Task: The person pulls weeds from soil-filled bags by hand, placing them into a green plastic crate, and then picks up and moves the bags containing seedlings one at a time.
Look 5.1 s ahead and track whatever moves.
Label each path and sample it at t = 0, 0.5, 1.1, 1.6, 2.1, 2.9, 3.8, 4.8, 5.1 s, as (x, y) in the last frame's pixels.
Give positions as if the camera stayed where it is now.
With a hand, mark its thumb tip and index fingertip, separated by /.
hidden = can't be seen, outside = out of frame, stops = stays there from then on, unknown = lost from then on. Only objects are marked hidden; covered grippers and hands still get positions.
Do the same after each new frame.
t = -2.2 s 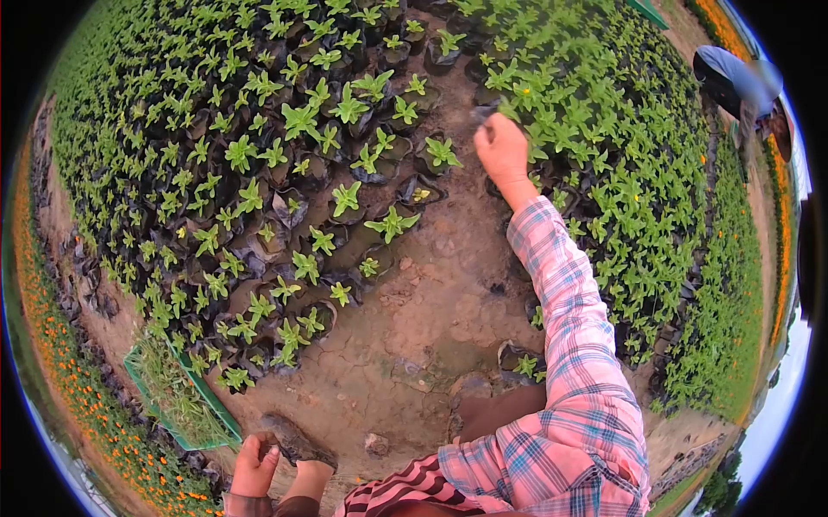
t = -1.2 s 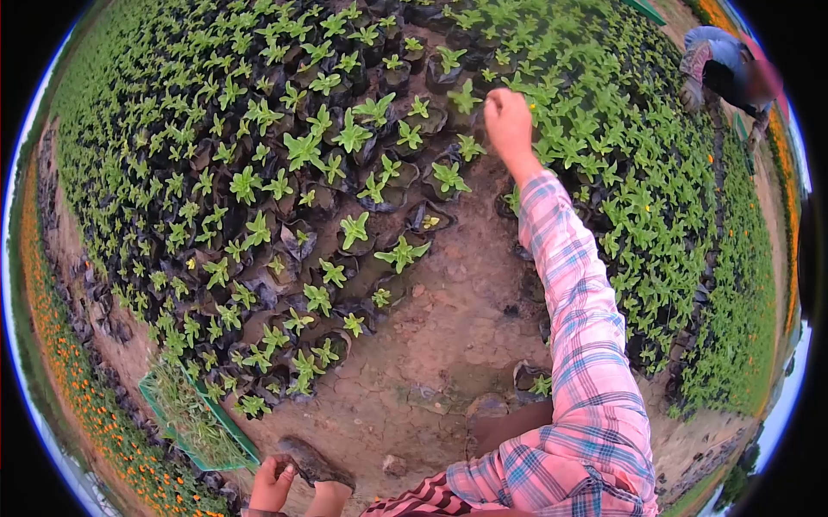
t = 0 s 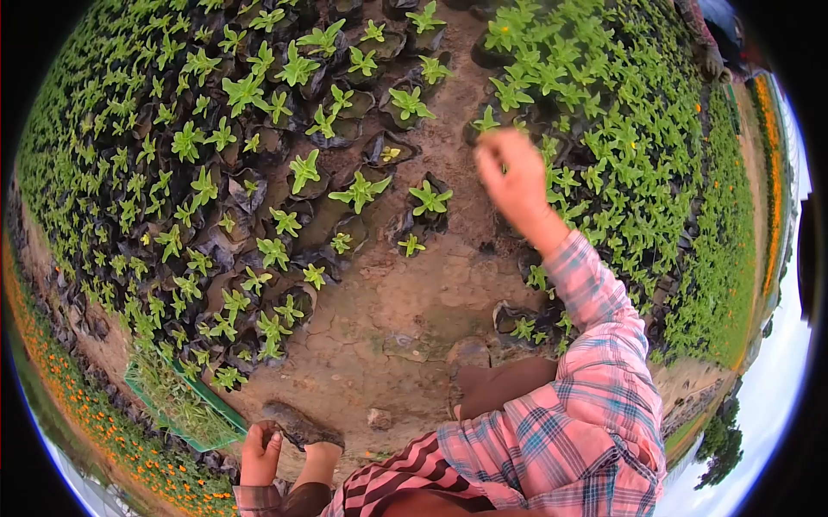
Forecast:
seedling in black bag: (485, 127) (457, 139) (441, 159) (441, 159) (441, 159) (441, 159) hidden hidden hidden
seedling in black bag: (511, 94) (508, 90) (455, 114) (455, 114) (455, 114) (455, 114) hidden hidden hidden
seedling in black bag: hidden hidden (509, 86) (479, 83) (474, 84) hidden hidden hidden hidden
small seedling in black bag: hidden hidden hidden hidden hidden outside (319, 386) (308, 294) (304, 275)
left hand: (278, 435)/(273, 428) (281, 440)/(274, 430) (284, 440)/(277, 431) (283, 437)/(275, 427) (285, 430)/(275, 422) (273, 473)/(269, 465) (294, 431)/(293, 426) (279, 388)/(273, 380) (275, 396)/(270, 388)
right hand: (481, 159)/(483, 146) (493, 125)/(488, 117) (503, 96)/(511, 91) (498, 84)/(498, 75) (473, 26)/(482, 29) (474, 6)/(475, 2) (331, 393)/(330, 387) (309, 324)/(310, 316) (305, 292)/(309, 283)

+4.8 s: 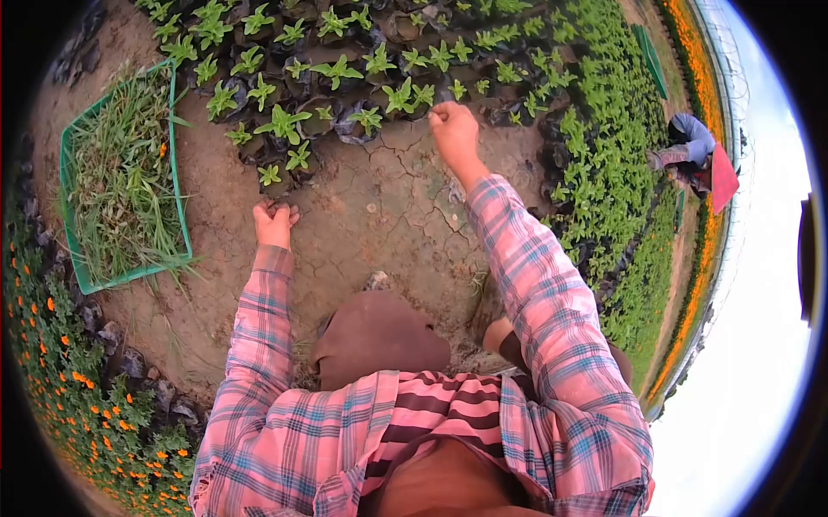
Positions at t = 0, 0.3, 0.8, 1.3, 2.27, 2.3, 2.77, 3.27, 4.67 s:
green plastic crate of weeds: (126, 178) (126, 178) (126, 178) (125, 191) (182, 289) (185, 292) (236, 334) (237, 345) (237, 345)
small seedling in black bag: (449, 96) (429, 94) (441, 93) (453, 93) stops
seedling in black bag: hidden hidden hidden (545, 228) (377, 145) (366, 148) (362, 162) stops
left hand: (282, 205)/(273, 198) (271, 213)/(263, 207) (165, 251)/(173, 249) (149, 271)/(155, 267) (214, 385)/(210, 382) (220, 388)/(215, 383) (248, 411)/(243, 403) (234, 347)/(228, 346) (345, 247)/(323, 222)
right hand: (430, 117)/(435, 113) (428, 101)/(433, 99) (418, 191)/(415, 184) (523, 240)/(534, 231) (386, 175)/(386, 168) (381, 177)/(380, 171) (543, 198)/(548, 193) (568, 186)/(566, 183) (426, 144)/(426, 135)

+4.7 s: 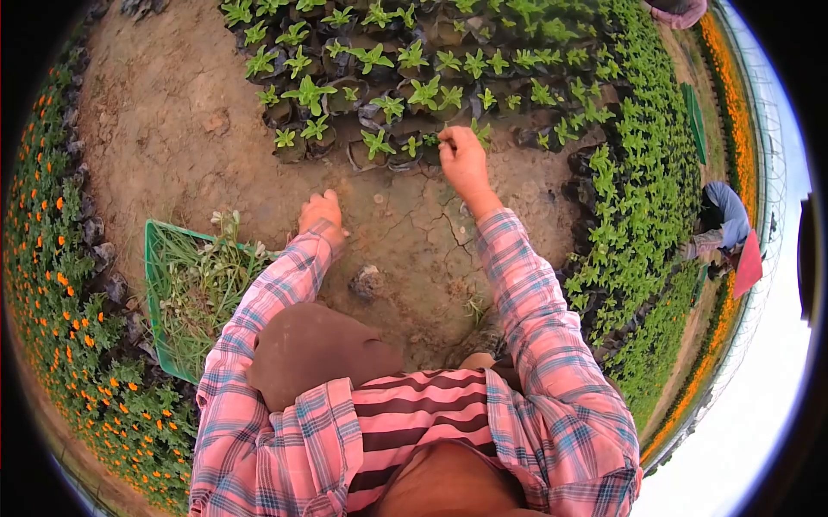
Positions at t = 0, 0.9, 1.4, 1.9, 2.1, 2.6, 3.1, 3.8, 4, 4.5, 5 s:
black soil bag without a plant: hidden hidden (578, 190) (495, 122) (224, 69) (118, 136) stops
seedling in black bag: hidden hidden hidden hidden hidden (601, 165) (543, 170) (463, 184) (357, 177) (304, 184) (304, 184)
left hand: (343, 233)/(327, 202) (341, 234)/(325, 199) (335, 234)/(322, 199) (341, 235)/(324, 201) (337, 234)/(322, 198) (337, 236)/(321, 201) (336, 234)/(320, 201) (339, 236)/(326, 202) (337, 234)/(325, 204) (290, 183)/(292, 181) (374, 288)/(378, 254)
right hand: (443, 145)/(445, 136) (496, 258)/(487, 241) (572, 197)/(579, 196) (558, 160)/(534, 126) (534, 154)/(523, 145) (586, 179)/(595, 170) (545, 183)/(547, 186) (464, 184)/(463, 172) (367, 209)/(358, 198) (400, 213)/(400, 197) (553, 292)/(570, 292)

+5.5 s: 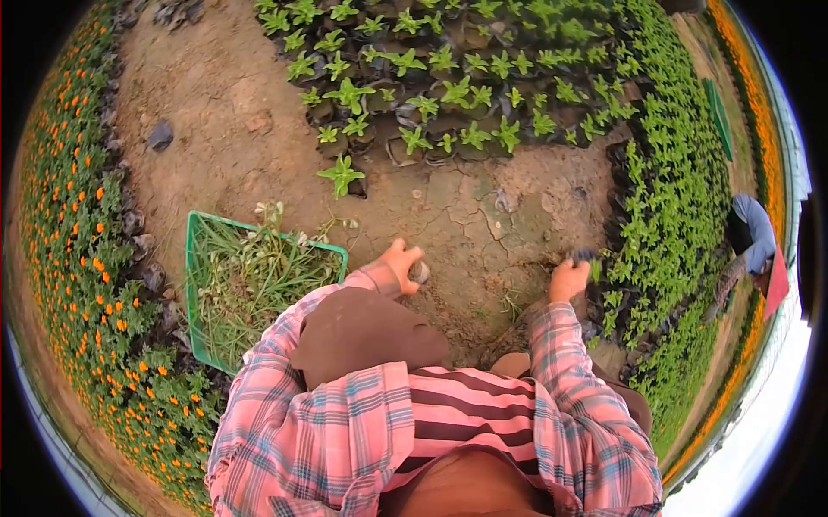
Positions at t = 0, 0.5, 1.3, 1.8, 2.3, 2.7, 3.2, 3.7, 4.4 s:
muddy stone: (418, 271) (233, 159) (188, 146) stops
pale leafy weed: hidden hidden hidden hidden (621, 204) (594, 204) (598, 257) (593, 172) hidden
seedling in black bag: (583, 262) (420, 178) (398, 196) stops
seedling in black bag: hidden hidden hidden (628, 257) (608, 227) (581, 240) (542, 226) (515, 217) (441, 177)
left hand: (413, 288)/(423, 256) (245, 167)/(216, 169) (402, 226)/(401, 224) (441, 223)/(434, 213) (573, 252)/(593, 213) (556, 251)/(571, 223) (536, 232)/(529, 214) (501, 227)/(491, 206) (451, 194)/(438, 188)
right hand: (572, 263)/(574, 268) (436, 199)/(440, 193) (664, 236)/(664, 239) (610, 257)/(616, 258) (607, 227)/(606, 235) (588, 229)/(593, 236) (597, 267)/(601, 278) (578, 212)/(578, 204) (582, 212)/(582, 207)

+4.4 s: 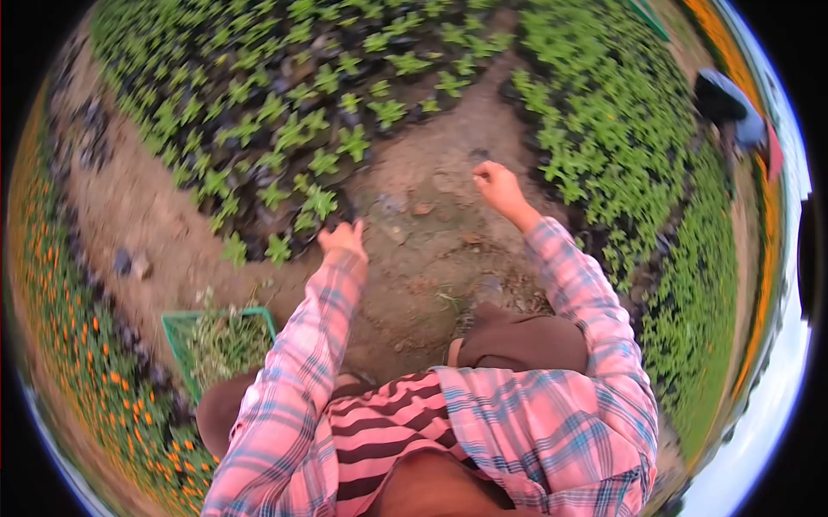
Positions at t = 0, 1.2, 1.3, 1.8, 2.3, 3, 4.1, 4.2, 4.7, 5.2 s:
seedling in black bag: hidden (524, 82) (524, 82) (520, 84) (468, 121) (422, 146) stops
small seedling in black bag: hidden hidden hidden hidden (530, 74) (524, 79) (484, 117) stops
small seedling in black bag: hidden hidden hidden hidden hidden hidden (539, 75) (517, 80) (497, 97) (497, 97)
leafy seedling in black bag: hidden hidden hidden hidden hidden hidden hidden (552, 39) (540, 41) (518, 63)
left hand: (346, 218)/(338, 216) (364, 238)/(326, 249) (362, 240)/(308, 249) (356, 244)/(305, 251) (357, 243)/(309, 252) (357, 242)/(306, 246) (355, 246)/(304, 251) (357, 245)/(306, 250) (356, 247)/(308, 254) (353, 249)/(305, 257)
right hand: (477, 176)/(478, 171) (402, 191)/(395, 183) (434, 157)/(429, 147) (517, 105)/(518, 93) (471, 141)/(472, 136) (527, 94)/(529, 86) (542, 86)/(545, 82) (526, 92)/(527, 86) (535, 60)/(535, 52) (531, 81)/(521, 68)

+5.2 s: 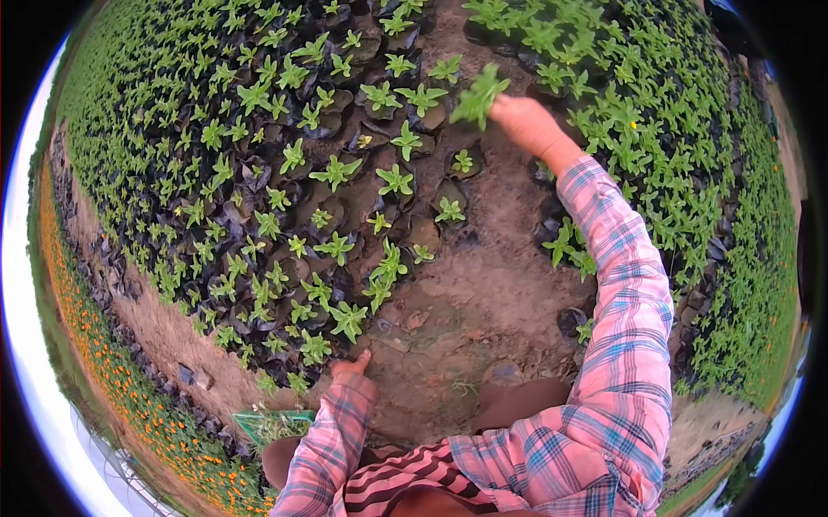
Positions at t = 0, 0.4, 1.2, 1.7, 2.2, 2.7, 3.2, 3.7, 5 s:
seedling in black bag: hidden hidden hidden (503, 8) (494, 25) (487, 31) stops
seedling in black bag: hidden hidden hidden hidden hidden (545, 39) (530, 47) (525, 31) (538, 49)
left hand: (368, 351)/(331, 358) (368, 353)/(332, 354) (367, 356)/(341, 356) (368, 353)/(340, 353) (366, 351)/(349, 358) (366, 353)/(342, 356) (368, 351)/(347, 357) stops
right hand: (507, 113)/(487, 100) (490, 40)/(489, 29) (502, 23)/(498, 9) (507, 21)/(504, 20) (516, 41)/(510, 37) (566, 41)/(565, 34) (553, 44)/(548, 38) (550, 27)/(544, 15) (573, 116)/(568, 109)

